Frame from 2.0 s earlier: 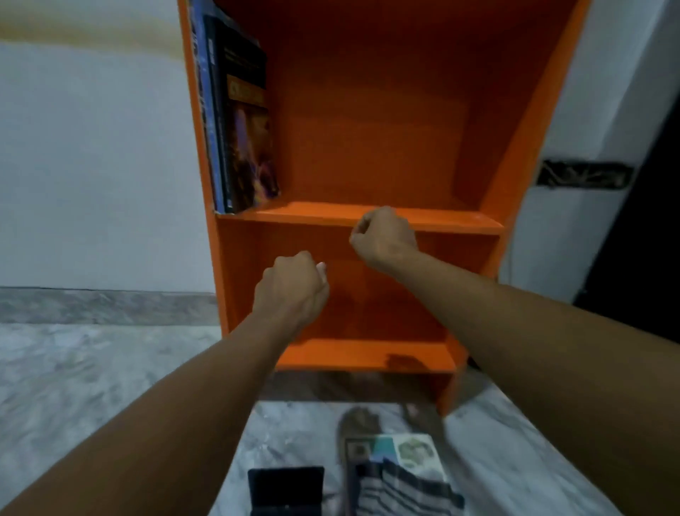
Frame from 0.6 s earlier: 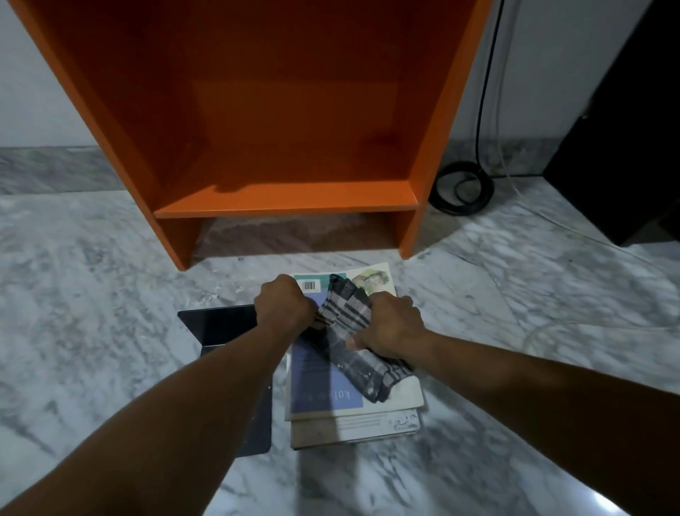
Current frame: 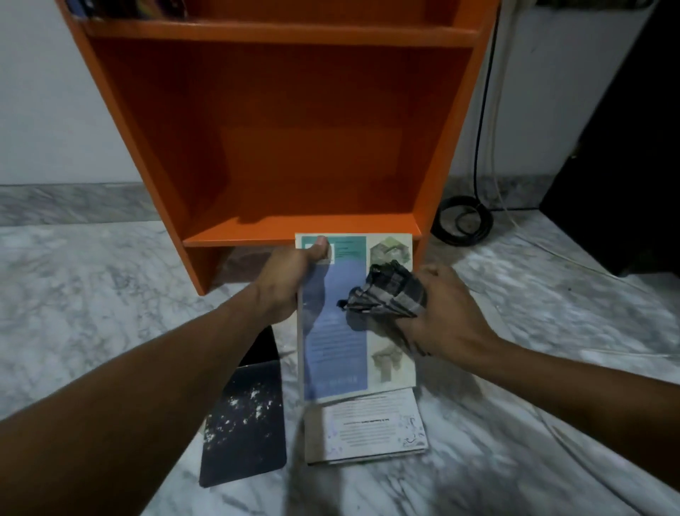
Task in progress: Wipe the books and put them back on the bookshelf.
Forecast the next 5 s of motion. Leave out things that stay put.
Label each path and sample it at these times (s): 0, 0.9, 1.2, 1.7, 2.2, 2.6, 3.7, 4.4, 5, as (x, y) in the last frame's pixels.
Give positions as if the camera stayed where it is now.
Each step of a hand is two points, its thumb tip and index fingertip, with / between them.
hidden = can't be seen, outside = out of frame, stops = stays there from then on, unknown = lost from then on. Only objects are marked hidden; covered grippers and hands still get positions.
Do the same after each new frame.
gray plaid cloth: (387, 293) (394, 152) (366, 382) (338, 209) (334, 218) (365, 67) (472, 151) (358, 182) (475, 109)
blue Kolam Hias book: (353, 317) (357, 241) (334, 188) (368, 200) (366, 195) (342, 227) (324, 151) (326, 95) (332, 211)
left hand: (329, 241)/(339, 255) (317, 144)/(330, 168) (292, 90)/(315, 117) (318, 91)/(354, 130) (313, 97)/(352, 120) (293, 103)/(334, 139) (235, 63)/(266, 93) (307, 51)/(316, 104) (268, 130)/(288, 143)
right hand: (388, 319)/(395, 302) (410, 186)/(383, 110) (387, 365)/(353, 350) (374, 239)/(334, 210) (356, 254)/(319, 215) (394, 118)/(369, 53) (478, 166)/(448, 158) (350, 244)/(353, 158) (438, 149)/(437, 121)

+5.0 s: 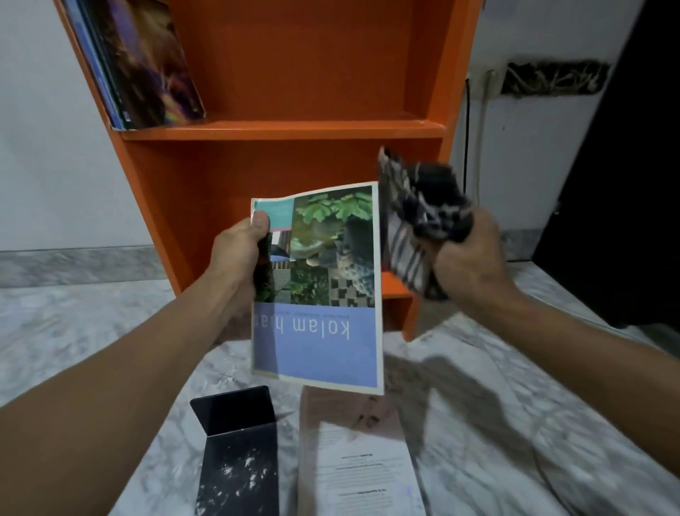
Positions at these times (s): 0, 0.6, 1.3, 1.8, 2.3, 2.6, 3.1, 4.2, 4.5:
gray plaid cloth: (422, 216) (392, 165) (340, 281) (323, 194) (310, 176) (331, 484) (352, 465) (333, 428) (333, 428)
blue Kolam Hias book: (318, 287) (316, 274) (346, 262) (355, 275) (337, 281) (304, 253) (313, 262) (274, 193) (227, 121)
left hand: (267, 211)/(285, 220) (261, 194)/(265, 220) (297, 184)/(315, 208) (313, 190)/(330, 195) (296, 202)/(312, 201) (260, 189)/(279, 200) (251, 218)/(257, 227) (248, 208)/(252, 197) (202, 141)/(206, 128)
right hand: (411, 229)/(406, 209) (419, 199)/(409, 121) (359, 306)/(318, 266) (366, 228)/(335, 167) (341, 201)/(321, 133) (352, 447)/(328, 448) (333, 437)/(337, 378) (325, 130)/(337, 42) (289, 159)/(312, 142)

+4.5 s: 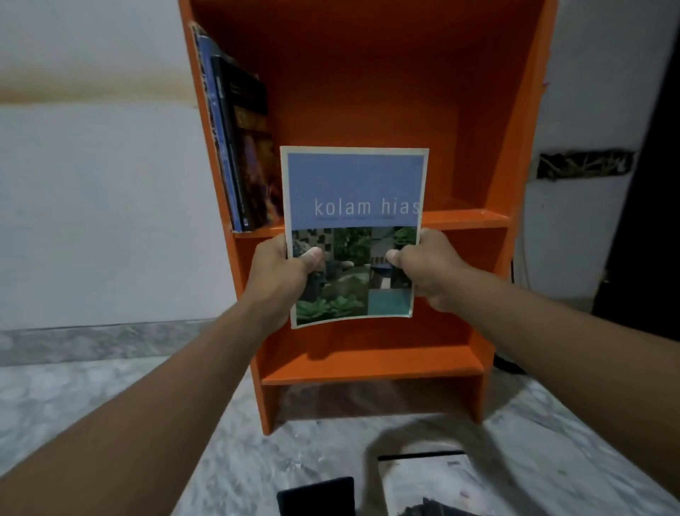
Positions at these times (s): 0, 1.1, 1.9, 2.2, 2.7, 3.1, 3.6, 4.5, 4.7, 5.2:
gray plaid cloth: (433, 509) (433, 509) (433, 509) (433, 509) (433, 509) (433, 509) outside outside outside outside
blue Kolam Hias book: (354, 234) (278, 152) (260, 154) (266, 151) (285, 210) stops
white Allah Mengajariku book: (433, 481) (433, 481) (433, 481) (433, 481) (433, 481) (433, 481) (433, 481) outside outside outside
left hand: (319, 245)/(320, 233) (266, 164)/(249, 169) (259, 172)/(234, 155) (255, 165)/(238, 157) (320, 227)/(315, 228) (400, 358)/(393, 346) (399, 487)/(386, 496) (421, 473)/(406, 495) (420, 482)/(409, 497) (427, 484)/(408, 495)
right hand: (385, 254)/(399, 238) (301, 167)/(301, 157) (274, 190)/(280, 178) (282, 192)/(288, 182) (357, 202)/(356, 199) (434, 373)/(438, 369) outside outside outside outside

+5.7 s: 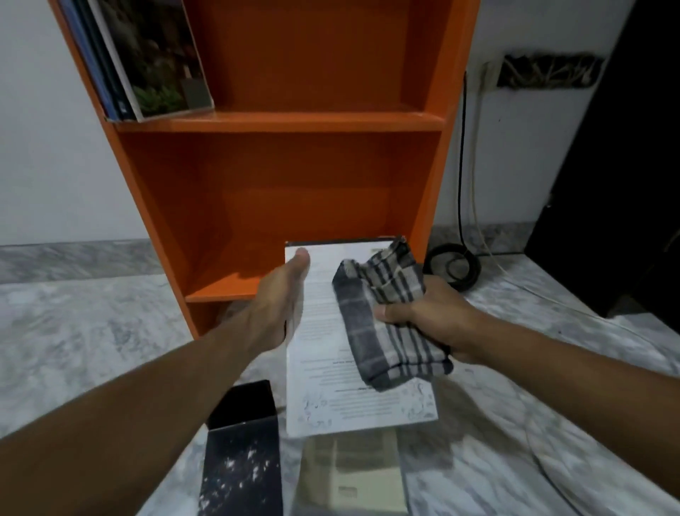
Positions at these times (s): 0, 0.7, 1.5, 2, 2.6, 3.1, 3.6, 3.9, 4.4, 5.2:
gray plaid cloth: (389, 317) (338, 214) (320, 409) (279, 353) (268, 358) (305, 268) (309, 292) (315, 290) (420, 243) (416, 406)
white Allah Mengajariku book: (353, 338) (323, 303) (301, 312) (310, 308) (304, 303) (320, 320) (315, 319) (311, 260) (342, 281) (286, 284)
left hand: (308, 251)/(320, 259) (262, 199)/(290, 243) (242, 226)/(267, 241) (257, 229)/(277, 247) (245, 215)/(265, 235) (253, 215)/(267, 250) (261, 209)/(267, 249) (288, 218)/(281, 235) (278, 211)/(312, 247) (221, 196)/(247, 230)
right hand: (369, 308)/(374, 294) (385, 236)/(353, 194) (360, 413)/(320, 395) (305, 350)/(274, 320) (299, 356)/(272, 328) (349, 292)/(311, 251) (323, 316)/(312, 269) (325, 347)/(338, 270) (369, 304)/(377, 283) (415, 381)/(383, 376)

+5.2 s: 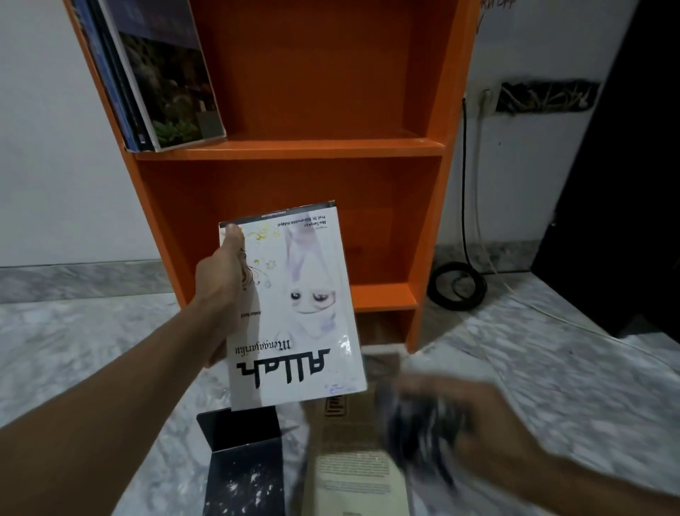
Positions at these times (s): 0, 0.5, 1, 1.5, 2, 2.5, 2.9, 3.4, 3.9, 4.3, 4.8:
gray plaid cloth: (420, 431) (391, 477) (361, 340) (337, 241) (321, 218) (308, 257) outside (356, 484) (362, 482) stops
white Allah Mengajariku book: (292, 306) (299, 308) (329, 316) (346, 322) (334, 324) (314, 333) (297, 320) (310, 308) (320, 284) (310, 245) (197, 91)
left hand: (232, 222)/(255, 254) (243, 219)/(262, 255) (288, 217)/(295, 256) (301, 229)/(317, 250) (287, 235)/(306, 253) (271, 248)/(283, 262) (247, 241)/(260, 255) (239, 246)/(258, 262) (236, 277)/(254, 272) (291, 295)/(289, 258) (224, 160)/(220, 142)
right hand: (420, 406)/(387, 400) (397, 438)/(365, 402) (396, 367)/(358, 306) (364, 269)/(330, 212) (357, 228)/(324, 175) (343, 269)/(313, 214) (366, 510)/(341, 505) (364, 468)/(367, 435) (355, 292)/(357, 279) (314, 198)/(310, 180) (261, 164)/(283, 161)

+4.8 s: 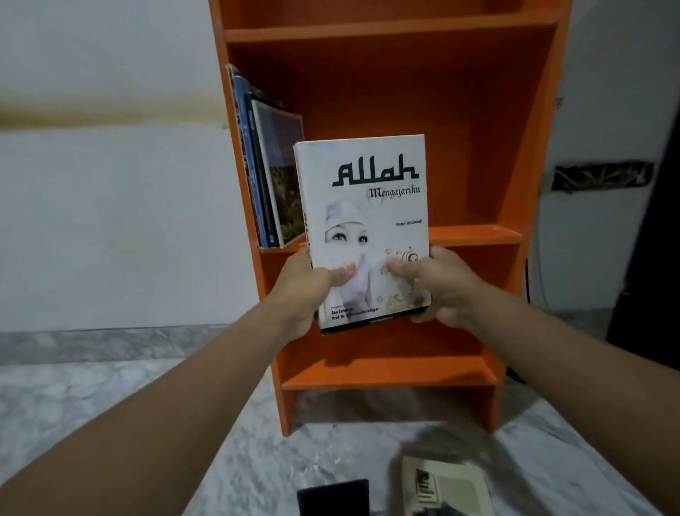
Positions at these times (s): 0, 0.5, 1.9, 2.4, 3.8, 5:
gray plaid cloth: (441, 511) (441, 511) (441, 511) (441, 511) (441, 511) outside
white Allah Mengajariku book: (365, 230) (310, 146) (308, 166) (307, 166) (308, 207) hidden
cream paperback book: (444, 487) (444, 487) (444, 487) (444, 487) (444, 487) outside
left hand: (354, 263)/(344, 246) (306, 225)/(290, 205) (307, 220)/(282, 211) (303, 211)/(281, 215) (442, 346)/(438, 354) outside
right hand: (383, 265)/(395, 260) (346, 174)/(351, 171) (313, 199)/(305, 186) (315, 202)/(315, 185) (474, 358)/(483, 339) outside

